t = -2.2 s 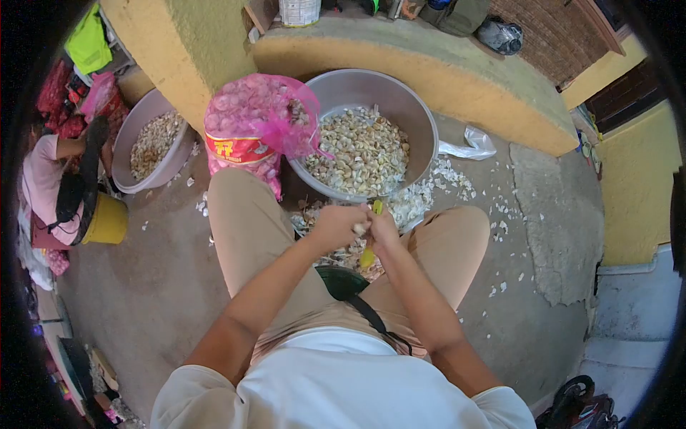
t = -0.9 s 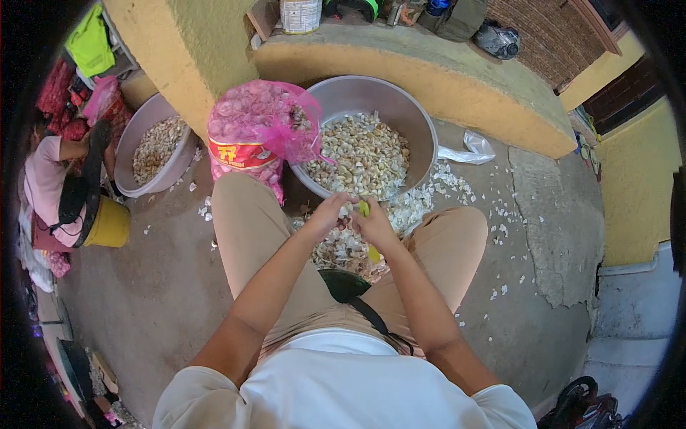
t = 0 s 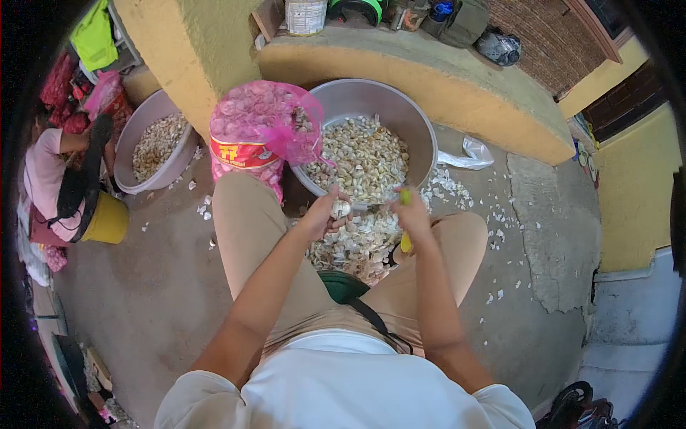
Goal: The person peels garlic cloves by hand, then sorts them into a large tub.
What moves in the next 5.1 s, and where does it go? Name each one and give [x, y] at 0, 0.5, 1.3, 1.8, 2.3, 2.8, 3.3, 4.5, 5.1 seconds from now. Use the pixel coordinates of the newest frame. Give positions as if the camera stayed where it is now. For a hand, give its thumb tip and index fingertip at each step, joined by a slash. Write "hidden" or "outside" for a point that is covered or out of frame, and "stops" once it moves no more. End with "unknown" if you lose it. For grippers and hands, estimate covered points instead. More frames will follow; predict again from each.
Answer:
yellow-green knife: [406, 222] [370, 232] [367, 234] [374, 231] [377, 232] [374, 232] [377, 233] [367, 225] [361, 226]
white garlic bulb: [341, 208] [351, 210] [348, 219] [357, 209] [361, 211] [353, 215] [356, 221] hidden hidden
left hand: [338, 187]/[349, 202] [349, 196]/[357, 208] [345, 199]/[352, 213] [356, 201]/[351, 211] [342, 199]/[336, 197] [358, 221]/[355, 213] [358, 235]/[350, 237] [355, 208]/[358, 231] [344, 198]/[351, 213]
right hand: [393, 199]/[398, 192] [351, 214]/[355, 213] [351, 216]/[352, 213] [363, 206]/[360, 206] [364, 208]/[362, 212] [357, 212]/[358, 210] [356, 224]/[359, 219] [350, 227]/[350, 215] [339, 223]/[343, 211]

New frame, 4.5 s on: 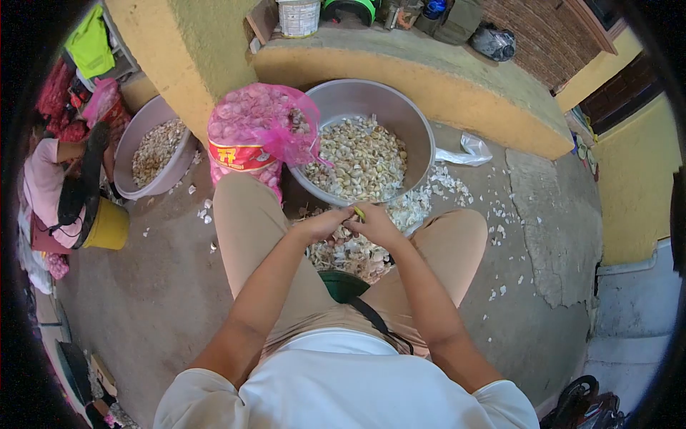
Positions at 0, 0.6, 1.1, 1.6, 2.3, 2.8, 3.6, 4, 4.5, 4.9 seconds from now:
white garlic bulb: hidden hidden [346, 217] [352, 214] [348, 213] [354, 205] [347, 210] [349, 215] [347, 209] [351, 202]
left hand: [352, 206]/[356, 229] [341, 197]/[349, 212] [344, 199]/[355, 205] [351, 201]/[357, 203] [347, 200]/[355, 209] [353, 202]/[354, 202] [343, 199]/[348, 200] [347, 206]/[350, 216] [346, 206]/[346, 211] [347, 196]/[347, 206]
right hand: [348, 226]/[348, 214] [337, 222]/[341, 210] [346, 212]/[354, 209] [350, 209]/[356, 207] [350, 211]/[355, 208] [361, 197]/[359, 208] [344, 213]/[350, 195] [348, 220]/[354, 210] [350, 219]/[357, 209] [352, 207]/[360, 197]

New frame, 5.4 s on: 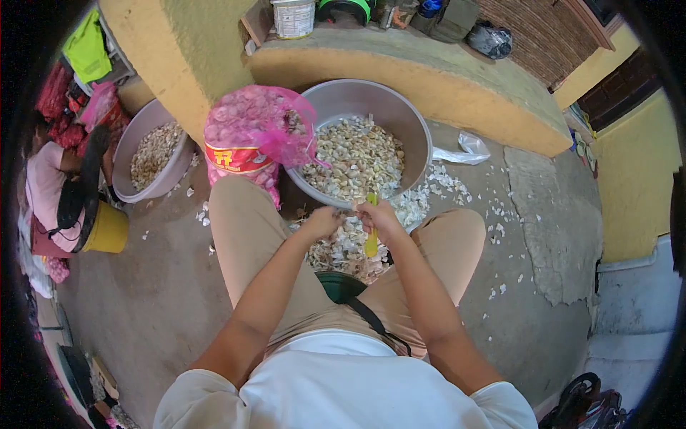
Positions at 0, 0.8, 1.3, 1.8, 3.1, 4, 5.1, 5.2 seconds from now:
left hand: [342, 222]/[337, 221] [355, 213]/[351, 200] [341, 195]/[347, 203] [349, 200]/[350, 201] [350, 211]/[354, 204] [359, 215]/[352, 207] [346, 195]/[352, 209] [347, 197]/[351, 210]
right hand: [358, 206]/[360, 207] [355, 202]/[355, 212] [352, 206]/[353, 212] [359, 201]/[357, 207] [371, 193]/[370, 198] [360, 205]/[360, 211] [358, 197]/[357, 204] [360, 196]/[357, 205]

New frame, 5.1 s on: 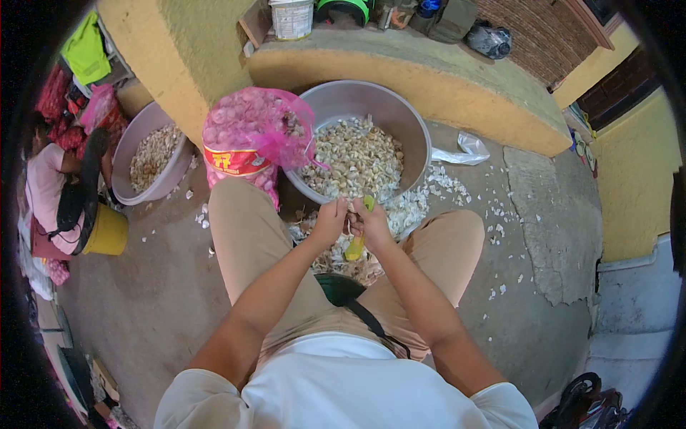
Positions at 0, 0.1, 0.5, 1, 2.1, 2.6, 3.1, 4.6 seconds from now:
yellow-green knife: [361, 228] [362, 230] [367, 230] [365, 228] [373, 226] [400, 199] [395, 157] [390, 153]
left hand: [344, 197]/[350, 212] [345, 200]/[349, 212] [352, 207]/[344, 207] [336, 194]/[333, 197] [342, 201]/[332, 192] [321, 165]/[317, 167] [295, 119]/[291, 118] [263, 124]/[256, 122]
right hand: [356, 199]/[356, 206] [358, 199]/[356, 207] [359, 201]/[357, 209] [359, 201]/[356, 207] [357, 198]/[353, 203] [391, 169]/[381, 169] [379, 138]/[376, 143] [371, 138]/[375, 150]

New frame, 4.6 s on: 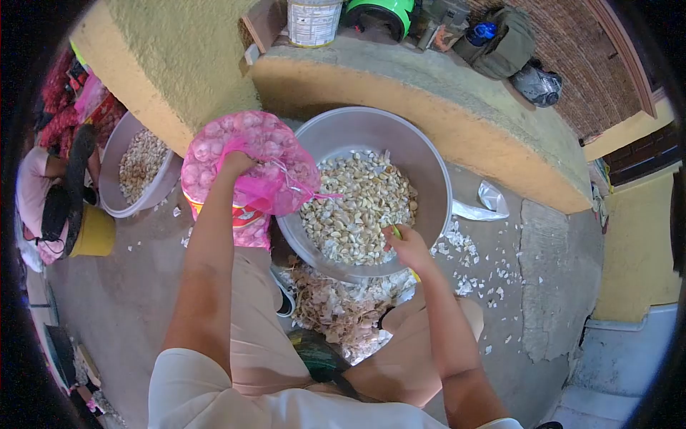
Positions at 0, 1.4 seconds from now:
left hand: [256, 166]/[249, 159] [277, 169]/[273, 165]

